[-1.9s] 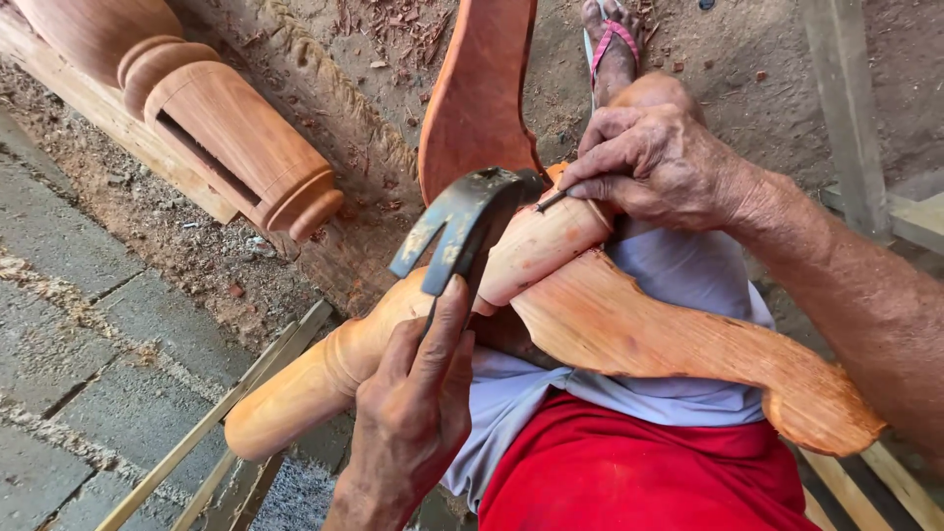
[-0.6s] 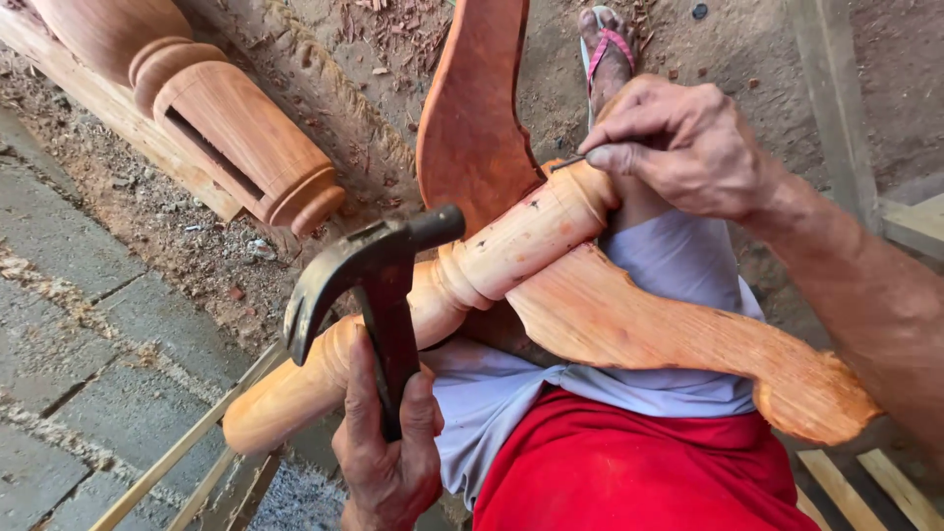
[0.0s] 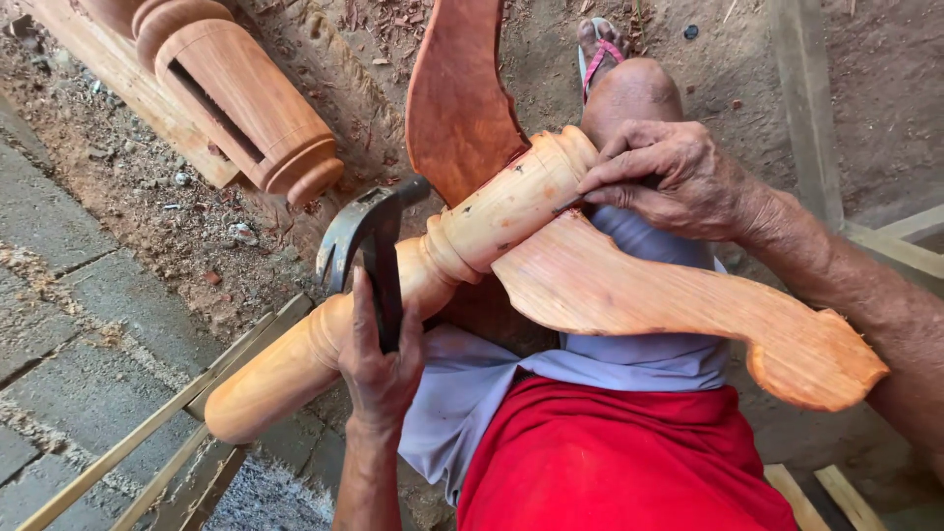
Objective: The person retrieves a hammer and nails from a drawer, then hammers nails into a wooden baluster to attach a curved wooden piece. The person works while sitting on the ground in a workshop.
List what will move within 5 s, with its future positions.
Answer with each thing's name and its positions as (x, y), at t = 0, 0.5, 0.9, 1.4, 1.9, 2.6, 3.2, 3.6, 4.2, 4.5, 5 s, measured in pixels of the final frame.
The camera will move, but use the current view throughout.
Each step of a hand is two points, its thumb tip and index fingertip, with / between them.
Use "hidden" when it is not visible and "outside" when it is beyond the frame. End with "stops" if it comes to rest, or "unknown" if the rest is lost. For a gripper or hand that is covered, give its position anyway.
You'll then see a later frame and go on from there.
black claw hammer: (375, 251) (372, 233) (382, 226) (423, 218) (479, 231) (494, 234) (510, 239) (449, 232) (489, 232) (500, 229) (514, 230)
thin metal nail punch: (571, 202) (557, 172) (554, 164) (552, 170) (562, 168) hidden hidden (562, 167) (559, 172) (562, 165) (551, 170)
turned wooden baluster with curved legs attached: (463, 242) (462, 233) (457, 220) stops
left hand: (416, 306)/(355, 271) (415, 290)/(352, 251) (408, 284)/(366, 245) (441, 294)/(407, 247) (479, 310)/(467, 256) (468, 314)/(481, 261) (468, 325)/(493, 260) (466, 311)/(447, 272) (478, 311)/(477, 261) (484, 308)/(490, 253) (466, 314)/(496, 249)
right hand: (599, 203)/(587, 184) (580, 168)/(575, 150) (579, 159)/(567, 143) (601, 151)/(568, 149) (602, 153)/(570, 152) (604, 155)/(569, 150) (613, 159)/(573, 156) (611, 154)/(583, 146) (611, 150)/(578, 150) stops

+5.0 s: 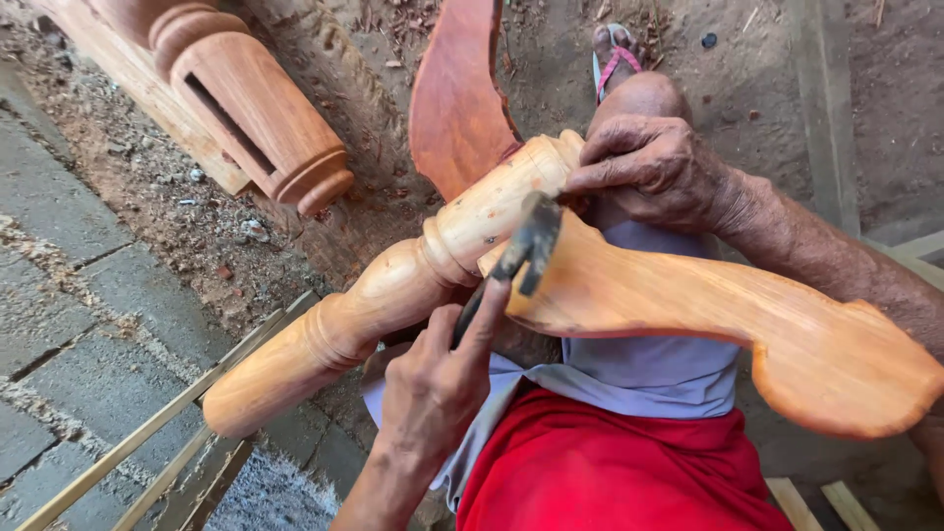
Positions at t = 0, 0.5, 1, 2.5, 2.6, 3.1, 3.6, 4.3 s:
black claw hammer: (512, 263) (406, 298) (406, 312) (465, 283) (449, 297) (409, 310) (442, 300) (465, 280)
thin metal nail punch: (551, 201) (538, 207) (503, 228) (507, 212) (509, 210) (510, 216) (513, 216) hidden
left hand: (462, 343)/(492, 282) (434, 367)/(405, 343) (431, 375)/(402, 346) (450, 355)/(451, 308) (447, 365)/(428, 333) (431, 376)/(402, 354) (453, 369)/(430, 337) (449, 354)/(451, 309)
right hand: (612, 183)/(574, 182) (569, 203)/(553, 190) (533, 218)/(510, 210) (549, 204)/(508, 202) (551, 200)/(509, 202) (539, 207)/(520, 194) (543, 204)/(515, 202) (554, 199)/(514, 204)

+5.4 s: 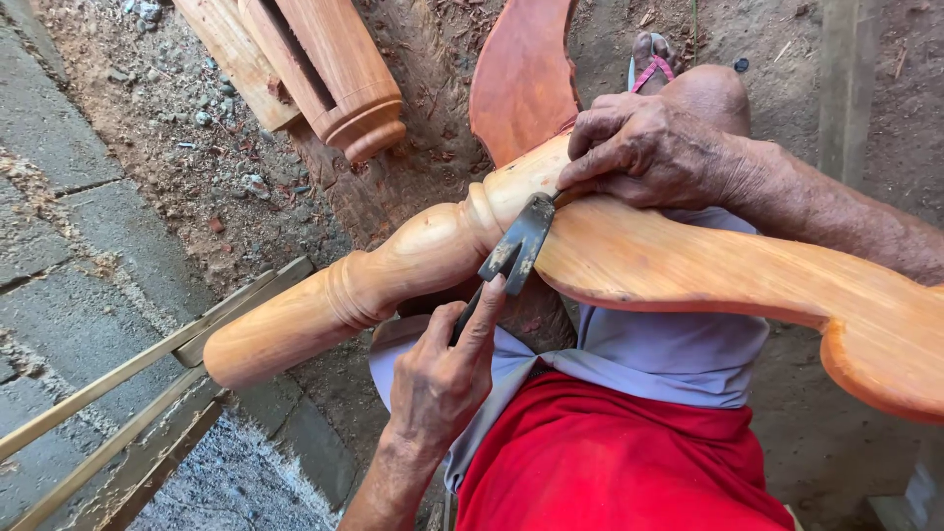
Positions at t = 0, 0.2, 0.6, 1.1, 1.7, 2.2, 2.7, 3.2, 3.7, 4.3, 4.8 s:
black claw hammer: (506, 260) (497, 268) (490, 291) (352, 336) (318, 343) (298, 325) (295, 268) (274, 268) (275, 315) (294, 377) (298, 401)
thin metal nail punch: (559, 195) (562, 186) (570, 162) (582, 125) (517, 208) (475, 219) (668, 158) (523, 221) (449, 254) (465, 245) (468, 245)
turned wooden baluster with curved legs attached: (491, 212) (491, 212) (491, 212) (491, 212) (474, 226) (447, 252) (467, 248) (478, 258) (474, 280) (490, 254) (490, 254)
left hand: (483, 329)/(495, 282) (479, 340)/(478, 298) (461, 363)/(473, 329) (411, 390)/(343, 370) (385, 389)/(312, 368) (381, 348)/(283, 355) (373, 295)/(275, 302) (364, 289)/(260, 308) (357, 308)/(244, 354) (376, 383)/(278, 401) (379, 425)/(288, 416)
right hand: (591, 192)/(558, 190) (588, 194)/(559, 189) (596, 197)/(557, 191) (621, 125)/(611, 112) (545, 186)/(550, 168) (519, 236)/(511, 198) (689, 177)/(689, 183) (478, 256)/(467, 234) (463, 268)/(449, 250) (476, 249)/(466, 242) (487, 249)/(472, 243)

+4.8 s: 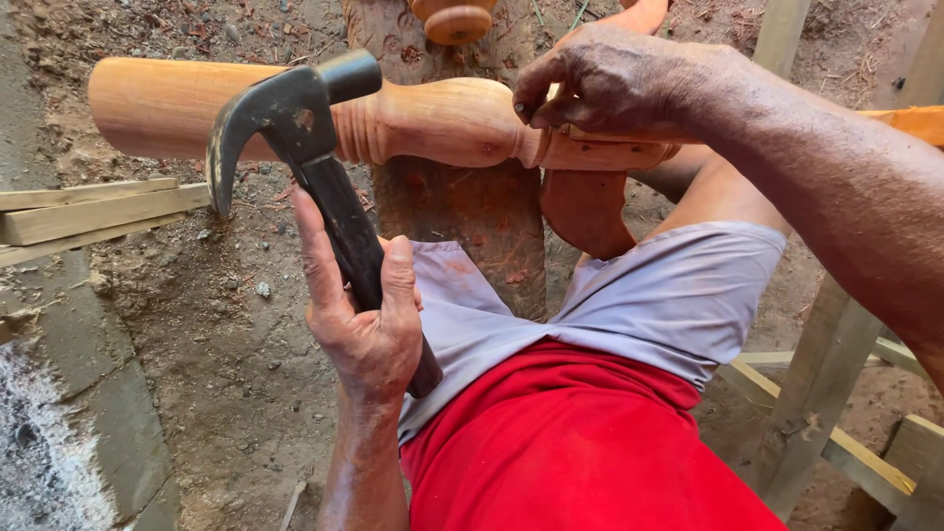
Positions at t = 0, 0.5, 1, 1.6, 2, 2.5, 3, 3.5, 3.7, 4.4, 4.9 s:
black claw hammer: (322, 177) (366, 172) (438, 162) (466, 168) (443, 174) (433, 175) (422, 173) (442, 172) (450, 171) (427, 173) (405, 178)
left hand: (403, 247)/(294, 197) (428, 263)/(345, 209) (467, 245)/(421, 186) (486, 247)/(454, 190) (475, 255)/(436, 200) (473, 257)/(424, 210) (462, 257)/(411, 208) (475, 255)/(431, 205) (481, 252)/(439, 202) (470, 263)/(424, 215) (449, 263)/(397, 216)

